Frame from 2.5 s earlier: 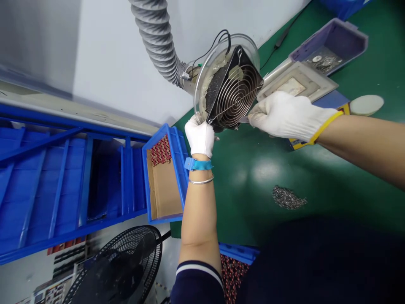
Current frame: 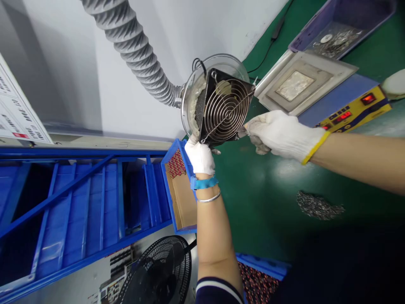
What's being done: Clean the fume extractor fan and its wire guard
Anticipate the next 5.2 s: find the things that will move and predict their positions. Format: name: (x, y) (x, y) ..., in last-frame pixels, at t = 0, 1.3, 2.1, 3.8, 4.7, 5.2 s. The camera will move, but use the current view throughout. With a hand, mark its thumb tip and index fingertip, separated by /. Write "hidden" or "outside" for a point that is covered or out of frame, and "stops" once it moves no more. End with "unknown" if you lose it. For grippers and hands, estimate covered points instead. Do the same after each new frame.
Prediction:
black fume extractor fan with clear hood: (221, 105) (229, 97) (227, 107) (220, 110) (209, 97) (217, 104)
round wire fan guard: (227, 111) (237, 102) (233, 112) (225, 117) (214, 102) (222, 110)
flat metal scraper: (242, 132) (261, 96) (256, 108) (266, 84) (249, 94) (256, 98)
left hand: (208, 134)/(209, 128) (218, 135)/(218, 128) (214, 136)/(214, 128) (206, 133)/(205, 129) (206, 136)/(206, 128) (204, 130)/(204, 130)
right hand: (239, 125)/(246, 136) (267, 111)/(273, 109) (262, 112)/(268, 114) (270, 91)/(289, 93) (263, 99)/(265, 102) (270, 100)/(273, 99)

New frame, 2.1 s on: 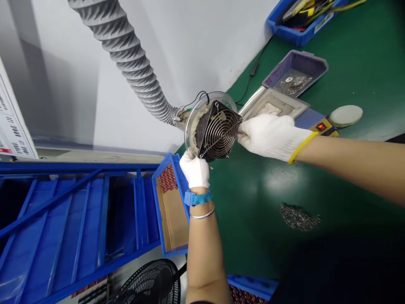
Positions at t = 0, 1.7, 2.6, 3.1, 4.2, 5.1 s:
black fume extractor fan with clear hood: (215, 129) (209, 131) (199, 121) (206, 126) (211, 130) (216, 131)
round wire fan guard: (220, 133) (213, 137) (203, 125) (211, 131) (215, 136) (221, 137)
flat metal scraper: (239, 131) (244, 114) (233, 119) (238, 123) (235, 138) (237, 141)
left hand: (203, 153)/(204, 146) (197, 150)/(196, 147) (196, 154)/(197, 147) (195, 148)/(195, 148) (200, 144)/(199, 145) (199, 151)/(201, 147)
right hand: (244, 135)/(249, 135) (247, 120)/(262, 122) (243, 124)/(246, 126) (249, 126)/(252, 123) (240, 139)/(246, 138) (238, 144)/(243, 143)

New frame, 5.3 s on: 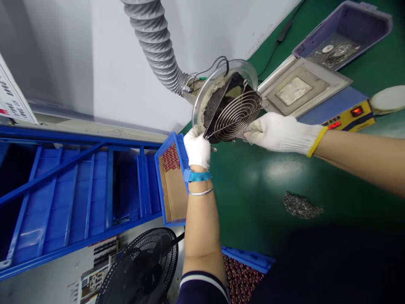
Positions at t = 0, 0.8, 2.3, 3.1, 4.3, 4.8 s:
round wire fan guard: (235, 117) (230, 112) (230, 108) (229, 112) (232, 117) (231, 112)
flat metal scraper: (242, 135) (252, 111) (256, 104) (252, 109) (255, 125) (245, 107)
right hand: (245, 133)/(249, 136) (259, 111)/(263, 113) (262, 111)/(272, 108) (260, 114)/(265, 113) (263, 125)/(263, 122) (261, 111)/(256, 103)

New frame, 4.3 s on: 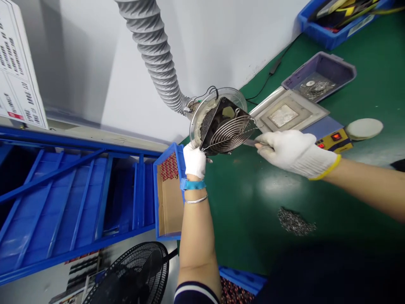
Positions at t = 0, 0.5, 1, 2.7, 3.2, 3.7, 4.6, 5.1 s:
black fume extractor fan with clear hood: (221, 123) (224, 124) (225, 121) (230, 119) (229, 122) stops
round wire fan guard: (230, 134) (229, 131) (237, 151) (219, 167) (216, 170) stops
flat metal scraper: (250, 143) (241, 128) (249, 164) hidden (256, 120) (247, 134) (247, 133) (239, 142)
left hand: (206, 145)/(208, 140) (208, 148)/(210, 143) (208, 145)/(211, 140) (213, 136)/(215, 129) (215, 136)/(215, 130) (211, 139)/(213, 132) stops
right hand: (257, 144)/(258, 141) (255, 133)/(250, 125) (264, 163)/(256, 161) unknown

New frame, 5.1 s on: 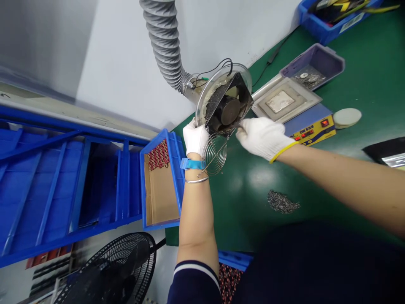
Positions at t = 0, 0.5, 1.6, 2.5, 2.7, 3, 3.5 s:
flat metal scraper: (237, 125) (234, 128) (252, 105) (251, 108) (249, 105) (248, 102) (241, 120)
right hand: (240, 129)/(243, 131) (240, 130)/(243, 134) (256, 116)/(264, 116) (254, 119)/(261, 119) (252, 120)/(259, 119) (257, 106)/(266, 105) (248, 120)/(255, 119)

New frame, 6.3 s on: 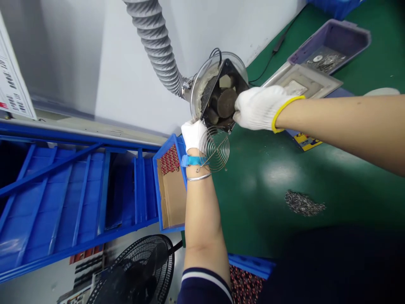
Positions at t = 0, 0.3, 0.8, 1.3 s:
left hand: (208, 110)/(207, 120) (208, 110)/(206, 120) (208, 117)/(207, 118) (208, 118)/(207, 119)
right hand: (239, 109)/(246, 104) (240, 112)/(245, 111) stops

